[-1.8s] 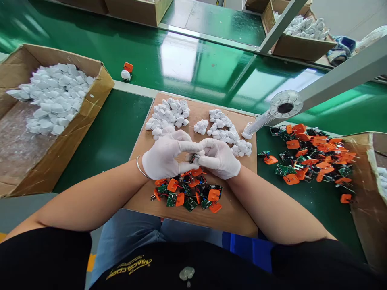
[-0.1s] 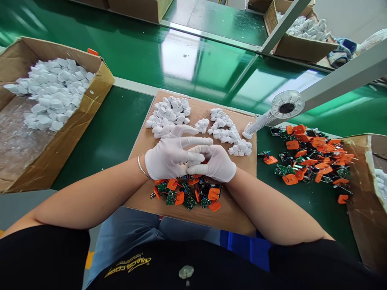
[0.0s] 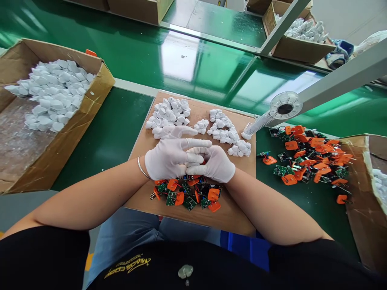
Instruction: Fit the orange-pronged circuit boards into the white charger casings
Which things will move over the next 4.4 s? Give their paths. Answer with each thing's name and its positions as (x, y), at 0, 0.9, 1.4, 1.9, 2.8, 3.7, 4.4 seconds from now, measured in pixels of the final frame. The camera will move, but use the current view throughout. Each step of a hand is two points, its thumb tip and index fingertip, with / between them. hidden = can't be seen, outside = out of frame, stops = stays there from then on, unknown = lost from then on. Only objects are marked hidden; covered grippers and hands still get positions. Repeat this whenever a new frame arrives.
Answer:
orange-pronged circuit board: hidden (212, 167) (216, 176) (214, 172) (204, 168) (205, 164) (201, 165)
white charger casing: hidden (205, 162) (206, 169) (202, 164) (197, 157) hidden (199, 151)
left hand: (201, 166)/(199, 165) (201, 165)/(208, 157) (203, 175)/(223, 160) (202, 169)/(219, 160) (198, 167)/(208, 147) (195, 171)/(189, 168) (197, 160)/(202, 148)
right hand: (185, 174)/(189, 165) (210, 161)/(199, 155) (206, 169)/(205, 160) (203, 161)/(208, 155) (198, 159)/(191, 156) (181, 176)/(193, 171) (201, 159)/(195, 149)

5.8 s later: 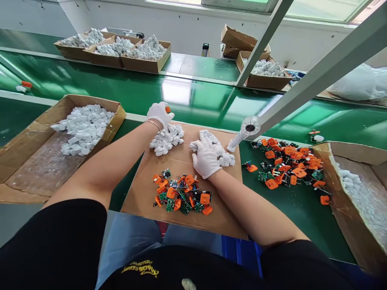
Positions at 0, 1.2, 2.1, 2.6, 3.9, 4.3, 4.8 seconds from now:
right hand: (195, 155)/(193, 145) (191, 160)/(194, 151) (200, 152)/(195, 150) (187, 165)/(182, 166) (187, 159)/(188, 152) (187, 158)/(186, 154) (184, 162)/(186, 158)

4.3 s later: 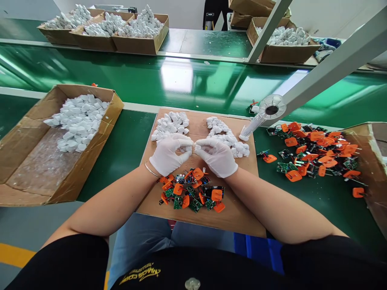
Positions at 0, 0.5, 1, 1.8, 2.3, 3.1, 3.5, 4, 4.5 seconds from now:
orange-pronged circuit board: hidden hidden (176, 164) (190, 151) (192, 154) (190, 153) (190, 153) (192, 160) (193, 163)
left hand: (191, 151)/(195, 146) (191, 158)/(194, 148) (176, 169)/(176, 161) (192, 154)/(193, 144) (192, 156)/(190, 147) (196, 154)/(194, 143) (194, 156)/(191, 143) (198, 163)/(196, 151) (199, 164)/(201, 155)
right hand: (194, 150)/(192, 145) (191, 155)/(193, 150) (195, 152)/(201, 146) (197, 149)/(197, 141) (197, 153)/(197, 143) (198, 151)/(198, 141) (195, 153)/(194, 150) (196, 155)/(198, 148) (193, 164)/(194, 152)

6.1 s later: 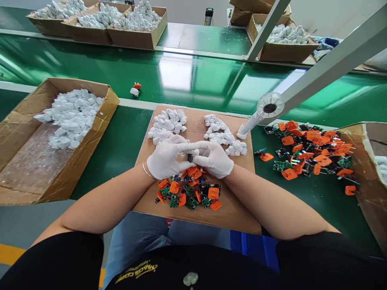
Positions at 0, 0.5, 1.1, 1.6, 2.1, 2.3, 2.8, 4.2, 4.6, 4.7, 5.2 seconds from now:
orange-pronged circuit board: (191, 161) (191, 160) (191, 160) (189, 159) (198, 161) (198, 162) (196, 160) (196, 172) (194, 171) (191, 168) (200, 163)
white charger casing: (195, 152) (196, 155) (196, 154) (193, 156) (191, 162) (190, 159) (195, 153) (198, 158) (193, 159) (189, 160) hidden
left hand: (194, 160)/(201, 150) (194, 158)/(199, 144) (194, 161)/(198, 144) (191, 159)/(199, 146) (196, 165)/(194, 160) (197, 166)/(193, 164) (198, 163)/(194, 157) unknown
right hand: (191, 161)/(186, 151) (197, 157)/(194, 149) (195, 160)/(189, 152) (193, 161)/(190, 154) (186, 172)/(189, 165) (185, 175)/(185, 166) (187, 169)/(189, 162) (199, 158)/(197, 158) (196, 163)/(191, 157) (193, 163)/(190, 159) (190, 175)/(183, 166)

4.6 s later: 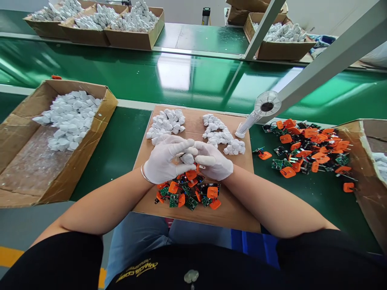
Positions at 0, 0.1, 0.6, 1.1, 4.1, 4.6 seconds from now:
orange-pronged circuit board: (191, 171) (188, 168) (196, 163) (196, 161) (140, 88) (140, 88)
white charger casing: (188, 159) (185, 159) hidden hidden (130, 89) (130, 89)
left hand: (194, 163)/(199, 141) (196, 166)/(201, 144) (194, 167)/(196, 166) (195, 167)/(194, 165) (189, 121)/(184, 120) (181, 143)/(182, 140)
right hand: (194, 162)/(190, 156) (191, 163)/(188, 159) (188, 175)/(181, 166) (184, 177)/(182, 167) (193, 142)/(187, 136) (190, 144)/(186, 138)

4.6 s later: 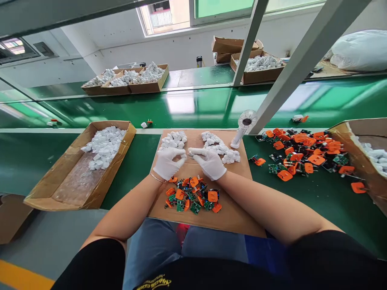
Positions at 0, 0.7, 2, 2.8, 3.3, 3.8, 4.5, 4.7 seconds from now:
left hand: (184, 156)/(185, 154) (184, 176)/(185, 163) (187, 165)/(190, 159) (183, 163)/(185, 157) (184, 166)/(188, 159) (185, 166)/(189, 158) (188, 165)/(188, 156) (188, 165)/(188, 155)
right hand: (191, 156)/(188, 152) (188, 162)/(188, 158) (189, 159)/(192, 159) (190, 163)/(190, 155) stops

